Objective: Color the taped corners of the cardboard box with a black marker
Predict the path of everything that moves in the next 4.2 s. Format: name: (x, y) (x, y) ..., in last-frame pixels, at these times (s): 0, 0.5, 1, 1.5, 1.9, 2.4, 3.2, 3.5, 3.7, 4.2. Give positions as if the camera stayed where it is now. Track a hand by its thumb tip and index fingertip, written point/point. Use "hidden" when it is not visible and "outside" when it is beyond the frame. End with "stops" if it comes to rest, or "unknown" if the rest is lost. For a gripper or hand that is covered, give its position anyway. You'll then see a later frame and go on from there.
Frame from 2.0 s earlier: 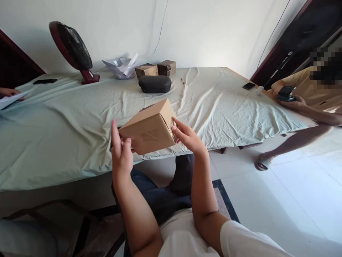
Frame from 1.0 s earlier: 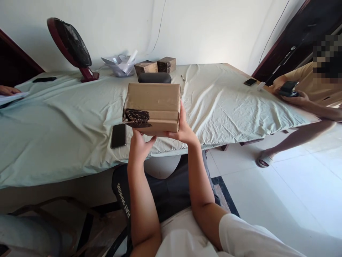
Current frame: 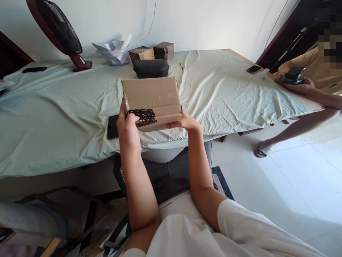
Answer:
cardboard box with blackened corner: (152, 104) (146, 117) (144, 121) (148, 121) (148, 120) (148, 120) (146, 120) (141, 118) (139, 117) (143, 117)
black marker: hidden (175, 111) (177, 109) (179, 111) (181, 118) (175, 121) (184, 109) (195, 105) (176, 113) (170, 119)
black marker cap: hidden (172, 107) (173, 103) (177, 101) (179, 107) (175, 112) (172, 113) stops
left hand: (138, 114)/(133, 94) (142, 121)/(118, 104) (139, 125)/(118, 107) (143, 123)/(125, 106) (144, 125)/(126, 106) (143, 125)/(125, 106) (143, 124)/(121, 106) (147, 121)/(115, 106) (152, 120)/(119, 104) (159, 117)/(126, 104)

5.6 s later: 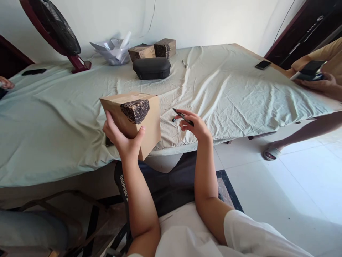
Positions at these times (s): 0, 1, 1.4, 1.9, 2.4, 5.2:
cardboard box with blackened corner: (135, 123) (129, 123) (133, 124) (138, 124) (143, 125) (152, 117)
black marker: (184, 118) (177, 126) (178, 126) (178, 123) (178, 117) (178, 117)
black marker cap: (175, 119) (175, 119) (177, 116) (177, 115) (178, 112) (178, 112)
black smartphone: (108, 141) (108, 141) (108, 141) (108, 141) (108, 141) (116, 143)
left hand: (143, 129)/(106, 111) (135, 130)/(99, 114) unknown
right hand: (184, 115)/(177, 111) (170, 137)/(172, 128) (177, 140)/(172, 126) (179, 135)/(172, 126) (169, 129)/(156, 115) (171, 121)/(163, 118)

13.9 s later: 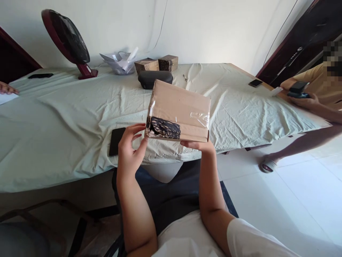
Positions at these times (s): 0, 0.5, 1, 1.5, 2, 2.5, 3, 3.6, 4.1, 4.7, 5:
cardboard box with blackened corner: (178, 113) (167, 124) (158, 124) (157, 135) (149, 131) (151, 130) (155, 129) (158, 128) (160, 129) (163, 126) (163, 125)
black marker: hidden hidden hidden hidden (178, 121) (180, 120) (197, 105) (178, 109) (180, 113) (196, 106) (209, 112)
left hand: (149, 139)/(146, 129) (145, 142)/(141, 133) (140, 139)/(137, 131) (148, 150)/(133, 121) (144, 141)/(131, 123) (145, 142)/(130, 122) (152, 142)/(132, 119) (164, 143)/(143, 117) stops

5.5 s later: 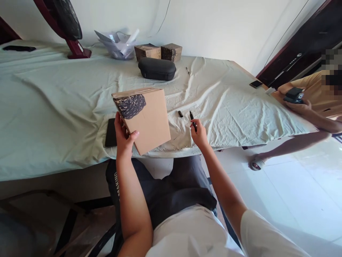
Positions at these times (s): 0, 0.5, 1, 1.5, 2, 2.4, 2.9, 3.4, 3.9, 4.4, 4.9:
black marker: (193, 121) (187, 123) (185, 120) (180, 113) (182, 113) (181, 113) (182, 112) (185, 109) (185, 111) (188, 111) (187, 113)
black marker cap: (180, 114) (180, 114) (180, 114) (177, 110) (179, 109) (179, 109) (180, 107) (184, 105) (182, 106) (185, 106) (185, 111)
left hand: (139, 133)/(120, 111) (132, 130)/(119, 114) stops
right hand: (191, 126)/(190, 122) (188, 125)/(185, 120) (187, 123)/(183, 117) (177, 113)/(180, 112) (180, 113)/(181, 113) (180, 113)/(181, 113) (181, 112)/(181, 112) (184, 110)/(183, 112) (183, 112)/(183, 112) (185, 110)/(184, 114) (185, 113)/(186, 114)

